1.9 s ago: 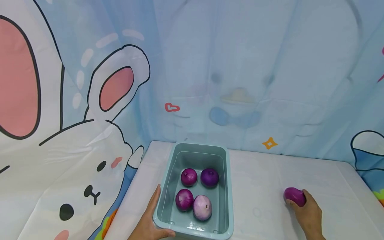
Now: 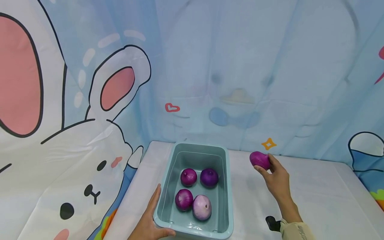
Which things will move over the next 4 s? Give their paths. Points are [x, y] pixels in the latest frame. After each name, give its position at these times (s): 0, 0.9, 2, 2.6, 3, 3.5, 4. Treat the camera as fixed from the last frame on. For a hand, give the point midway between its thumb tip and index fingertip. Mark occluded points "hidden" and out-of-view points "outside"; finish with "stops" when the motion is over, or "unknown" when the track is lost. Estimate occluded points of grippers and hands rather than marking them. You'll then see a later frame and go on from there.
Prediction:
purple onion: [260, 161] [234, 145] [220, 147] [218, 149] [218, 150] [209, 177] [209, 177]
right hand: [270, 158] [245, 145] [231, 146] [229, 148] [229, 148] [231, 149] [233, 149]

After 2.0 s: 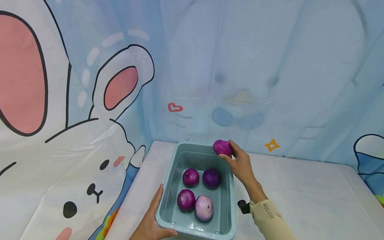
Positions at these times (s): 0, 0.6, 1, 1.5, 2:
purple onion: [223, 148] [220, 150] [220, 150] [212, 178] [212, 178]

